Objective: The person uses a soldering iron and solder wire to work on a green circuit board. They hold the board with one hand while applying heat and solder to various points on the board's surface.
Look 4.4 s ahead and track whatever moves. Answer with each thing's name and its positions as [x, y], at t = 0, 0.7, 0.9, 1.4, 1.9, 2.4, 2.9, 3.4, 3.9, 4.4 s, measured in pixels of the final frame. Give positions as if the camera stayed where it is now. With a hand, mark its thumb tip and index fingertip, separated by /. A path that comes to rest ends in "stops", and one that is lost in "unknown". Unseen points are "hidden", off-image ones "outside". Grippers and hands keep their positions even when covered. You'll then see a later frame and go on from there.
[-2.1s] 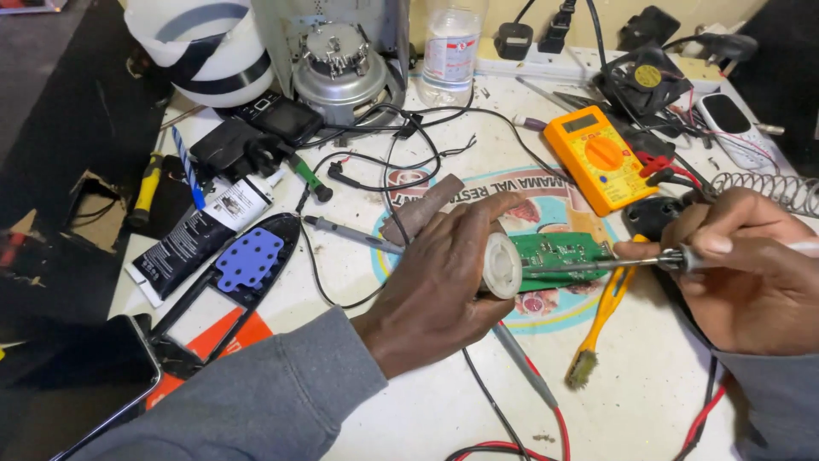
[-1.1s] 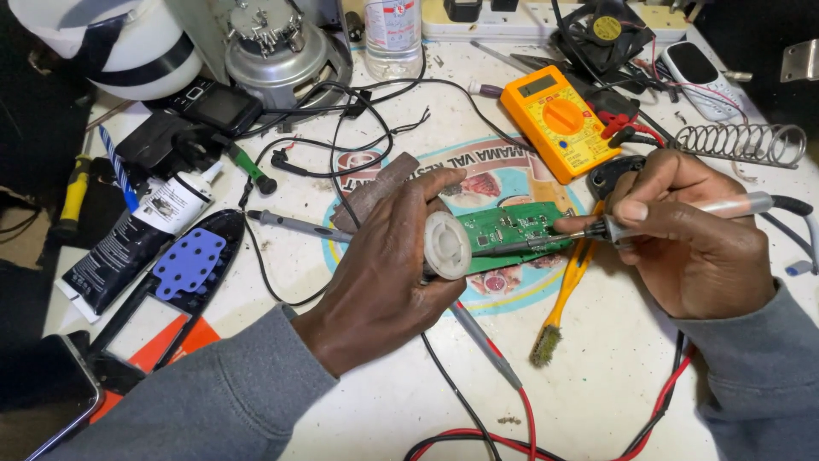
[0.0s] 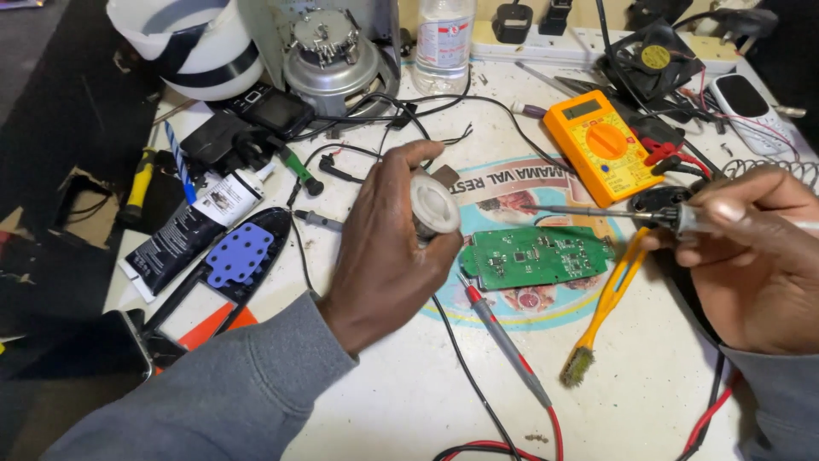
soldering iron: [678, 218] [730, 184] [748, 171] [744, 166] [726, 175] [703, 182] [659, 200] [638, 210] [635, 207] [613, 217]
solder wire spool: [433, 207] [413, 205] [408, 205] [395, 203] stops
green circuit board: [535, 257] [534, 214] [485, 164] [521, 222] [509, 225] [516, 218] [517, 207] stops
left hand: [448, 233]/[442, 151] [522, 267]/[514, 162] [485, 201]/[446, 121] [517, 268]/[492, 210] [456, 304]/[467, 284] [462, 276]/[475, 270] [525, 271]/[525, 266] [549, 276]/[560, 275] [560, 280]/[564, 275] [559, 276]/[560, 274]
right hand: [713, 210]/[717, 220] [813, 163]/[759, 172] outside/[803, 162] outside/[765, 147] [806, 168]/[745, 155] [779, 174]/[741, 175] [693, 231]/[677, 175] [581, 297]/[628, 196] [589, 306]/[650, 197] [588, 310]/[621, 206]

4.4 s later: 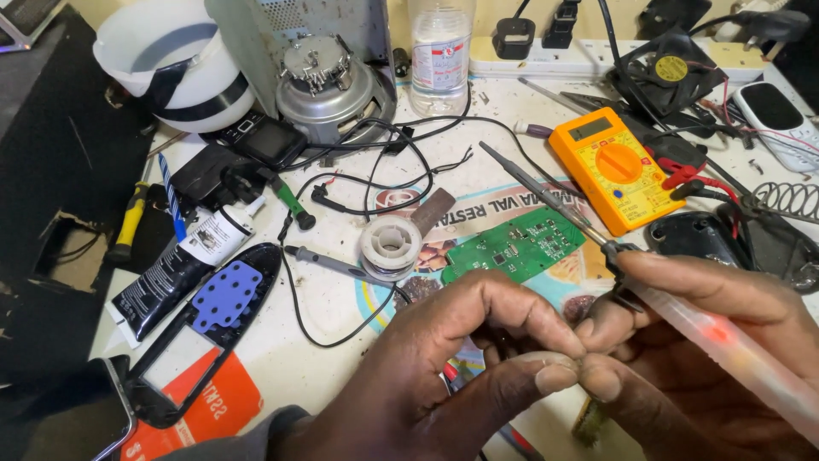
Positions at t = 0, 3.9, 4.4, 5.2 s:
soldering iron: [627, 269] hidden hidden [672, 335]
green circuit board: [516, 248] [516, 248] [516, 248] [508, 266]
left hand: [559, 367]/[563, 353] [467, 293]/[480, 281] [467, 294]/[481, 280] [439, 325]/[446, 286]

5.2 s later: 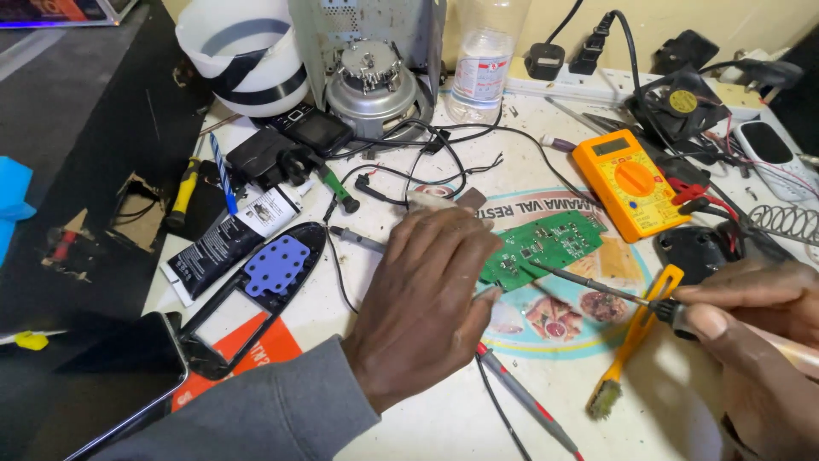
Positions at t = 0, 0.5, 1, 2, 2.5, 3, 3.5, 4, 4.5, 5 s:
soldering iron: [678, 315] [670, 318] [663, 318] [665, 319] [662, 323] [718, 327] [739, 311] outside outside outside
green circuit board: [539, 248] [540, 253] [547, 255] [554, 256] [555, 256] [557, 257] [554, 251] [556, 261] stops
left hand: [481, 290]/[494, 255] [517, 296]/[504, 216] stops
right hand: [714, 309]/[707, 289] [689, 310]/[694, 296] [684, 321]/[699, 299] [681, 322]/[696, 303] [676, 324]/[692, 308] [746, 334]/[754, 312] [770, 309]/[777, 301] outside outside outside

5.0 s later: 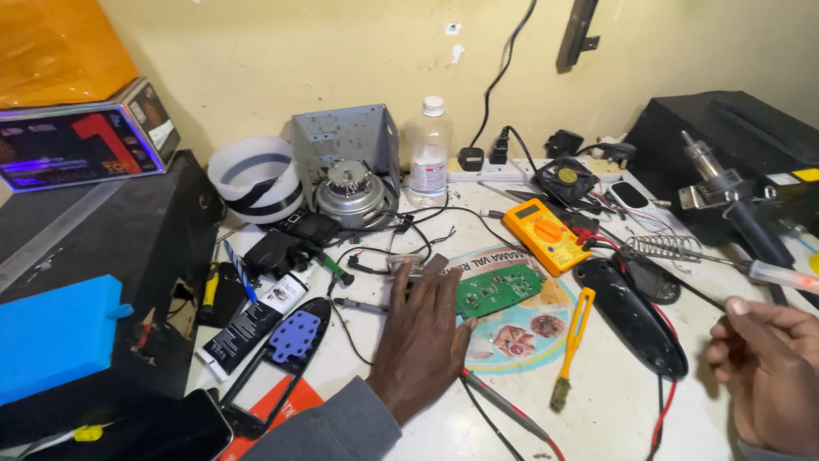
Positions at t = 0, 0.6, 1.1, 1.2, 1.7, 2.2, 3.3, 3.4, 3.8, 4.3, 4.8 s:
left hand: [475, 320]/[458, 270] [473, 317]/[457, 267] [467, 305]/[461, 280] [461, 300]/[456, 282] unknown
right hand: [729, 297]/[736, 304] [508, 272]/[510, 262] [494, 322]/[484, 276] [494, 321]/[484, 274] [514, 300]/[487, 273] [502, 313]/[493, 269] [500, 306]/[494, 267] [499, 309]/[493, 264] [495, 314]/[496, 261] [497, 315]/[492, 270] [493, 316]/[491, 272]

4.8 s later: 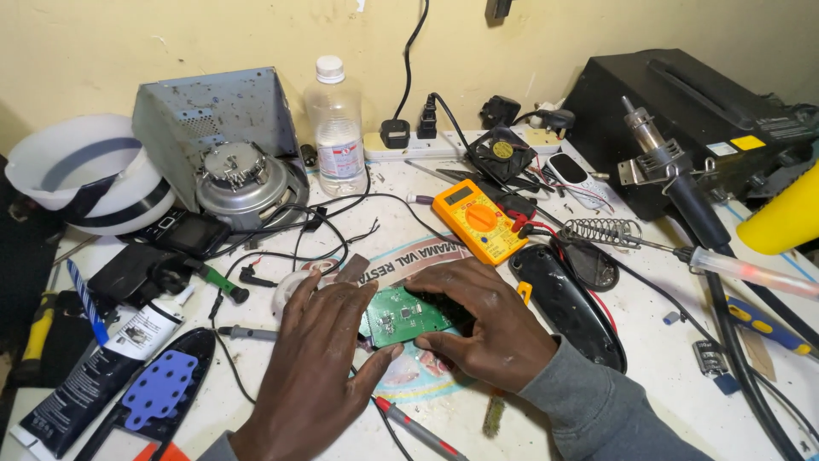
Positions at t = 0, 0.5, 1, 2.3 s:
right hand: [411, 342]/[408, 285] [421, 337]/[417, 282] [578, 377]/[580, 372] unknown

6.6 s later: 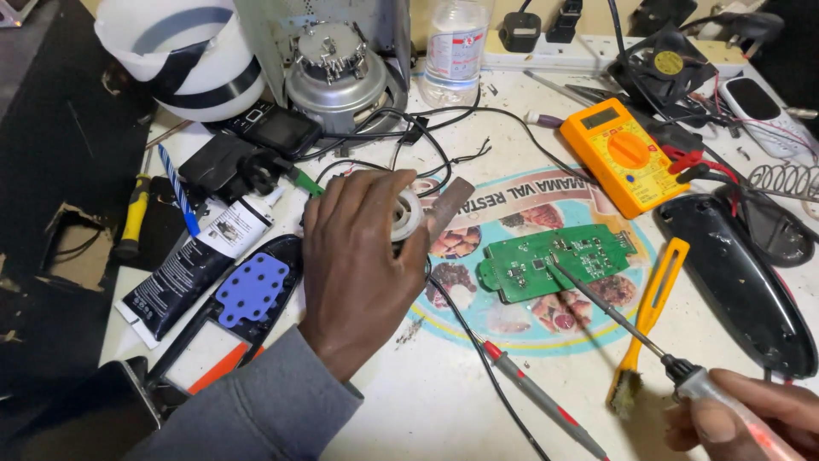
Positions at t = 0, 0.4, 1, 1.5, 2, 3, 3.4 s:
soldering iron: [688, 379] [732, 331] [728, 290] [629, 337] [676, 337] [756, 338] [738, 331]
solder wire spool: [402, 215] [452, 269] [487, 303] hidden hidden [481, 317] [482, 319]
left hand: [426, 229]/[413, 171] [483, 248]/[488, 218] [505, 297]/[534, 246] [555, 336]/[569, 319] [556, 332]/[558, 332] [495, 296]/[481, 301] [495, 296]/[481, 303]
right hand: [724, 414]/[730, 375] [781, 352]/[754, 322] [777, 319]/[763, 338] [669, 338]/[659, 347] unknown

